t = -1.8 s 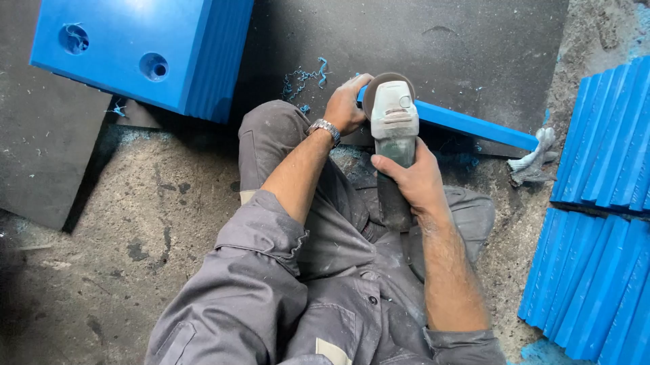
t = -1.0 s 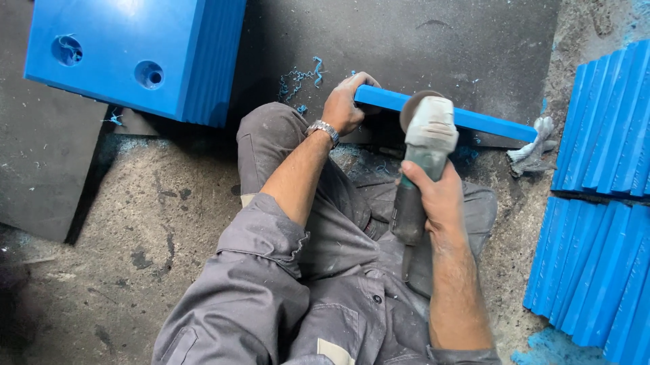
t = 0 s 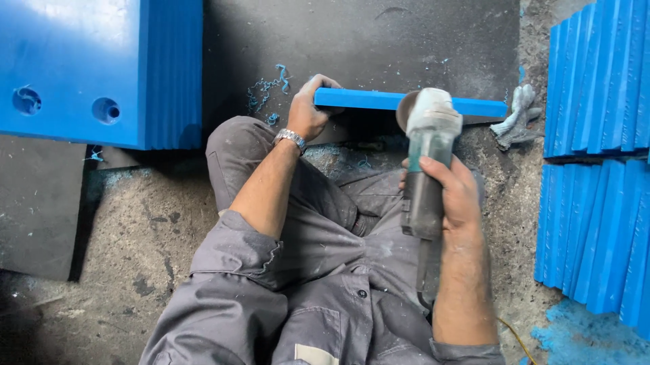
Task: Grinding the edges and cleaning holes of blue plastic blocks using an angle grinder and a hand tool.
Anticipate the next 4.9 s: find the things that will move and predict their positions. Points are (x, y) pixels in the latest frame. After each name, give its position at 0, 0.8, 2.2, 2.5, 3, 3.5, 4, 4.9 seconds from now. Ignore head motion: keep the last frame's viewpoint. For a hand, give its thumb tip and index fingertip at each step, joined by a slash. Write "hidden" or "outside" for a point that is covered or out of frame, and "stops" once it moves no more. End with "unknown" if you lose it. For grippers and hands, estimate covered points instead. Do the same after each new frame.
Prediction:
angle grinder: (429, 160) (522, 226) (533, 232) (542, 227) (538, 215) (506, 208) (501, 210) (459, 209)
blue plastic block with four holes: (401, 102) (423, 90) (448, 107) (453, 116) (447, 117) (442, 115) (439, 114) (434, 111)
left hand: (333, 106)/(334, 88) (383, 99)/(391, 68) (402, 119)/(406, 102) (404, 129)/(415, 114) (401, 132)/(406, 114) (398, 128)/(405, 114) (392, 127)/(406, 112) (396, 135)/(403, 110)
right hand: (425, 161)/(419, 149) (522, 236)/(506, 212) (504, 250)/(512, 215) (514, 242)/(523, 211) (507, 227)/(518, 203) (470, 227)/(482, 203) (471, 227)/(478, 199) (429, 227)/(444, 200)

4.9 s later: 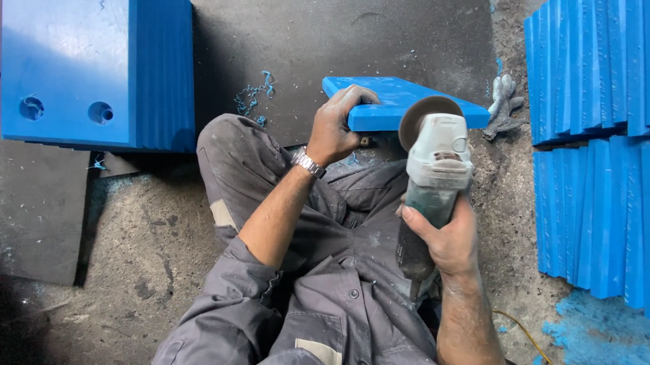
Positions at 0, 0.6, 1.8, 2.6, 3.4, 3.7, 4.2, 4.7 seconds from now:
angle grinder: (432, 191) (426, 194) (579, 221) (510, 221) (497, 233) stops
blue plastic block with four holes: (401, 100) (395, 101) (436, 106) (430, 84) (468, 118) (415, 136) (337, 127) outside
left hand: (369, 127)/(371, 102) (365, 126)/(372, 101) (364, 128)/(374, 110) (365, 91)/(355, 68) (365, 129)/(380, 116) (359, 157)/(333, 129) (314, 180)/(316, 153) (94, 169)/(103, 147)
right hand: (405, 211)/(420, 186) (401, 215)/(414, 192) (578, 235)/(556, 205) (470, 240)/(511, 224) (474, 204)/(482, 200) (463, 169)/(425, 164) (393, 165)/(380, 151) (202, 158)/(196, 123)

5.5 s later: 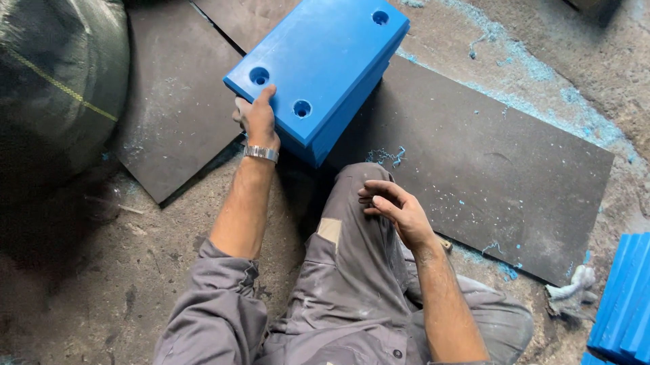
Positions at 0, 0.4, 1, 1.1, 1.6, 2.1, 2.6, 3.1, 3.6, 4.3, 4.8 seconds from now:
blue plastic block with four holes: (319, 56) (324, 53) (327, 43) (335, 43) (394, 95) stops
blue plastic block with four holes: outside outside outside outside outside outside outside outside outside (550, 266) (564, 276)
left hand: (271, 87)/(254, 91) (287, 98)/(248, 110) (281, 86)/(239, 93) (290, 88)/(248, 91) (523, 282)/(521, 269) outside outside (524, 361)/(518, 349) (480, 253)/(495, 230) (443, 220)/(438, 199) (474, 254)/(500, 234)
right hand: (378, 199)/(368, 184) (343, 198)/(334, 184) (395, 217)/(387, 202) (415, 231)/(408, 215) (524, 342)/(526, 333) outside outside outside (558, 359)/(578, 347) (519, 286)/(529, 273) (521, 279)/(534, 267)

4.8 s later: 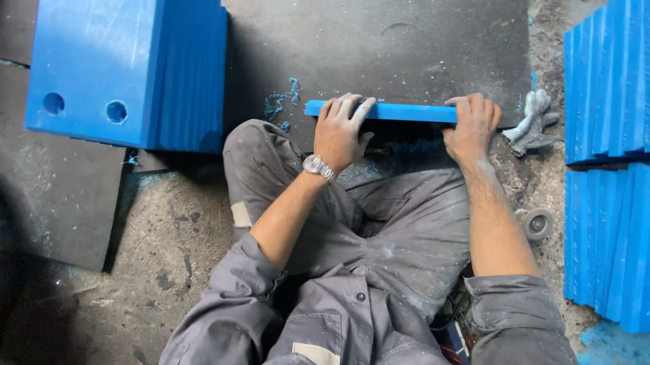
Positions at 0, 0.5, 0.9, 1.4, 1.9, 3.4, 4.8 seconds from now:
angle grinder: (532, 229) (532, 229) (532, 229) (532, 229) (532, 229) (510, 243) (581, 245)
blue plastic block with four holes: (398, 112) (411, 113) (414, 110) (411, 118) (408, 119) (471, 114) (455, 133)
left hand: (369, 132)/(374, 98) (369, 121)/(369, 105) (361, 122)/(369, 107) (301, 124)/(299, 115) (340, 131)/(350, 111) (394, 129)/(382, 110) (389, 139)/(380, 120)
right hand: (447, 123)/(450, 103) (435, 186)/(462, 170) (384, 138)/(393, 105) (447, 139)/(453, 114) (466, 137)/(476, 120) (498, 249)/(517, 265) (564, 287)/(553, 236)

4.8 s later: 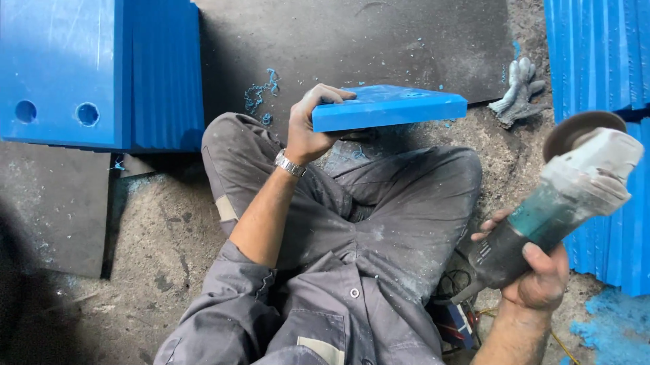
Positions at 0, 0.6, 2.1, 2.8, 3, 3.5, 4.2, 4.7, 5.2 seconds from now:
angle grinder: (548, 208) (485, 200) (401, 196) (422, 199) (395, 201) (446, 216) (382, 220) (554, 229) (518, 243)
blue plastic block with four holes: (390, 105) (380, 114) (366, 108) (367, 110) (368, 106) (369, 112) (372, 112) (386, 109) (371, 59)
left hand: (351, 123)/(338, 105) (353, 134)/(339, 115) (342, 127)/(334, 113) (345, 127)/(337, 110) (345, 129)/(337, 113) (347, 131)/(338, 115) (350, 138)/(338, 120) (349, 128)/(337, 101) (413, 47)/(415, 17)
right hand: (532, 251)/(522, 202) (468, 239)/(462, 211) (379, 242)/(388, 204) (393, 245)/(399, 216) (371, 249)/(380, 214) (419, 264)/(413, 231) (377, 271)/(373, 226) (541, 271)/(525, 231) (512, 266)/(497, 237)

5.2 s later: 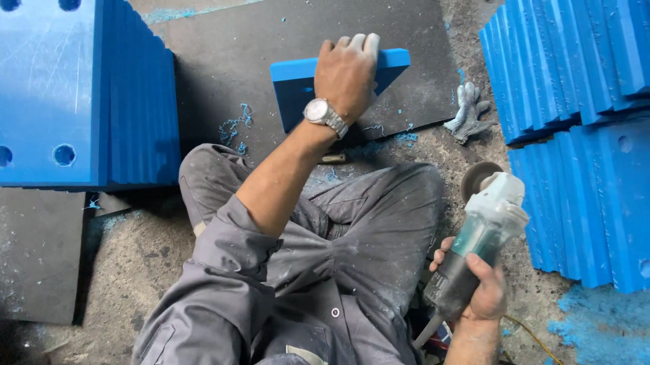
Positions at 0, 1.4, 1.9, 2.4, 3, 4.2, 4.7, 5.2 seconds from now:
angle grinder: (478, 238) (458, 141) (455, 136) (430, 136) (430, 136) (396, 143) (322, 146) (320, 144)
blue plastic block with four holes: (335, 79) (350, 105) (349, 105) (342, 106) (342, 106) (343, 106) (346, 105) (349, 103)
left hand: (370, 69)/(369, 43) (291, 119)/(283, 103) (291, 119)/(283, 103) (291, 119)/(282, 102) (290, 119)/(281, 104) (285, 122)/(277, 107) (277, 126)/(276, 106) (280, 126)/(278, 103)
right hand: (473, 257)/(460, 233) (439, 150)/(446, 144) (436, 146)/(446, 136) (411, 149)/(426, 136) (409, 149)/(419, 139) (376, 155)/(388, 146) (307, 166)/(322, 146) (308, 162)/(321, 141)

